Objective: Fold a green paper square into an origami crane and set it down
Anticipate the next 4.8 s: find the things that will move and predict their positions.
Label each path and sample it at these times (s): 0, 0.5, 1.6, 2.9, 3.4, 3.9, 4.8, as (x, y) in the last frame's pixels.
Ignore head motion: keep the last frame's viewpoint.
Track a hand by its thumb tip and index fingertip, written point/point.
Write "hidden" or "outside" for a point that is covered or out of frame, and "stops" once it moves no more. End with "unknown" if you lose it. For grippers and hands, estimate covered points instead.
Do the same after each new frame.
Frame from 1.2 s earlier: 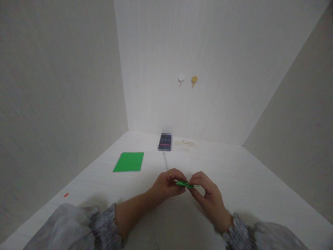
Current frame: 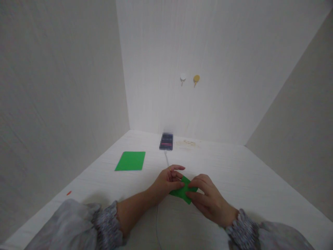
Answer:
partly folded green origami paper: (184, 190) (187, 186) (186, 179) (190, 180) (190, 183) (188, 183) (185, 176)
left hand: (186, 186)/(184, 169) (187, 191)/(188, 182) (186, 188)/(184, 175) (184, 186)/(186, 177) (187, 187)/(187, 181) (187, 183)/(184, 179) (183, 178)/(181, 168)
right hand: (194, 196)/(186, 196) (193, 193)/(188, 194) (193, 189)/(192, 183) (192, 182)/(193, 171) (188, 185)/(190, 178) (190, 186)/(191, 172) (191, 188)/(186, 179)

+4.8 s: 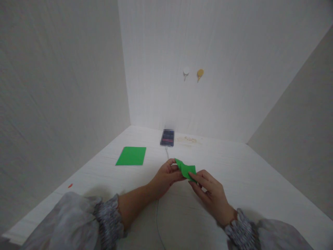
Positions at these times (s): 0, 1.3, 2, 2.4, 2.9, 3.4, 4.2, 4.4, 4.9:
partly folded green origami paper: (186, 171) (186, 185) (185, 186) (185, 187) stops
left hand: (185, 173)/(182, 164) (183, 184)/(183, 173) (182, 182)/(183, 176) (179, 183)/(182, 184) (181, 183)/(186, 185) (176, 191)/(188, 191) (184, 192)/(186, 182) stops
right hand: (192, 183)/(187, 174) (187, 182)/(188, 177) (188, 181)/(190, 182) (192, 184)/(190, 187) (191, 185)/(189, 188) (194, 203)/(186, 193) (188, 191)/(188, 184) (188, 189)/(188, 181) (189, 190)/(190, 183)

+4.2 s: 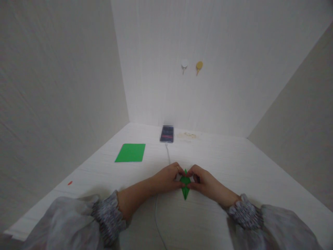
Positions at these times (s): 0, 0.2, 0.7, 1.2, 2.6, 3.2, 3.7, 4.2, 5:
partly folded green origami paper: (185, 184) (185, 183) (186, 184) (186, 185) (187, 184) (188, 182) (187, 172) (184, 166) (191, 164)
left hand: (184, 187)/(186, 176) (184, 185)/(184, 176) (184, 186)/(185, 177) (182, 185)/(184, 180) (182, 187)/(180, 189) (185, 180)/(184, 177) (188, 170)/(179, 158) (185, 167)/(182, 162) (189, 169)/(181, 167)
right hand: (188, 185)/(188, 178) (188, 184)/(188, 176) (190, 184)/(190, 178) (191, 184)/(190, 183) (198, 190)/(195, 194) (192, 175)/(191, 181) (191, 164)/(194, 161) (192, 166)/(189, 164) (196, 164)/(201, 155)

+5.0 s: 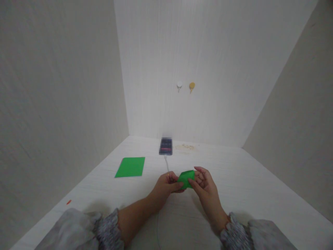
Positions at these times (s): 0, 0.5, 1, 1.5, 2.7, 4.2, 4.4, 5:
partly folded green origami paper: (186, 179) (183, 179) (185, 177) (184, 181) (185, 181) (186, 186) (185, 180) (183, 172)
left hand: (184, 184)/(178, 182) (183, 181)/(177, 174) (186, 179)/(179, 173) (184, 183)/(179, 176) (184, 180)/(177, 174) (184, 180)/(184, 182) (181, 174)/(182, 177) (183, 174)/(179, 172)
right hand: (191, 179)/(196, 170) (189, 180)/(192, 173) (193, 177)/(195, 173) (192, 178)/(192, 176) (189, 187)/(180, 180) (189, 189)/(183, 192) (187, 191)/(182, 185) (188, 181)/(184, 180)

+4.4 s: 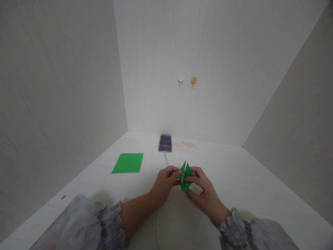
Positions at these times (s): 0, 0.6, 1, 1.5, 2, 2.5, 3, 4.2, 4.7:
partly folded green origami paper: (186, 177) (184, 169) (183, 170) (183, 170) (181, 170) (181, 171) stops
left hand: (182, 171)/(182, 174) (184, 171)/(180, 169) (183, 171)/(181, 169) (183, 170)/(180, 168) (181, 171)/(178, 169) (180, 170)/(176, 170) (181, 171)/(177, 170) (183, 170)/(181, 167) (179, 167)/(180, 170)
right hand: (188, 188)/(182, 182) (189, 179)/(185, 177) (187, 178)/(186, 178) (188, 175)/(187, 176) (188, 174)/(190, 176) (188, 174)/(191, 177) (191, 171)/(189, 174) (186, 178)/(189, 183) (188, 180)/(182, 168)

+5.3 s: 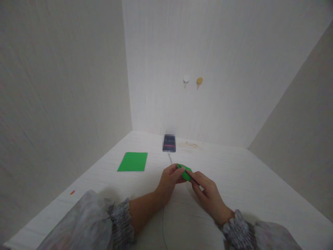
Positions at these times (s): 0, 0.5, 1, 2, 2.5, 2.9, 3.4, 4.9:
left hand: (186, 168)/(186, 171) (187, 169)/(185, 171) (190, 177)/(186, 171) stops
right hand: (193, 182)/(184, 171) (192, 179)/(187, 178) (193, 178)/(195, 173) (196, 176)/(194, 172) (199, 174)/(195, 171) (200, 171)/(196, 169) (192, 176)/(191, 173) (195, 175)/(193, 175)

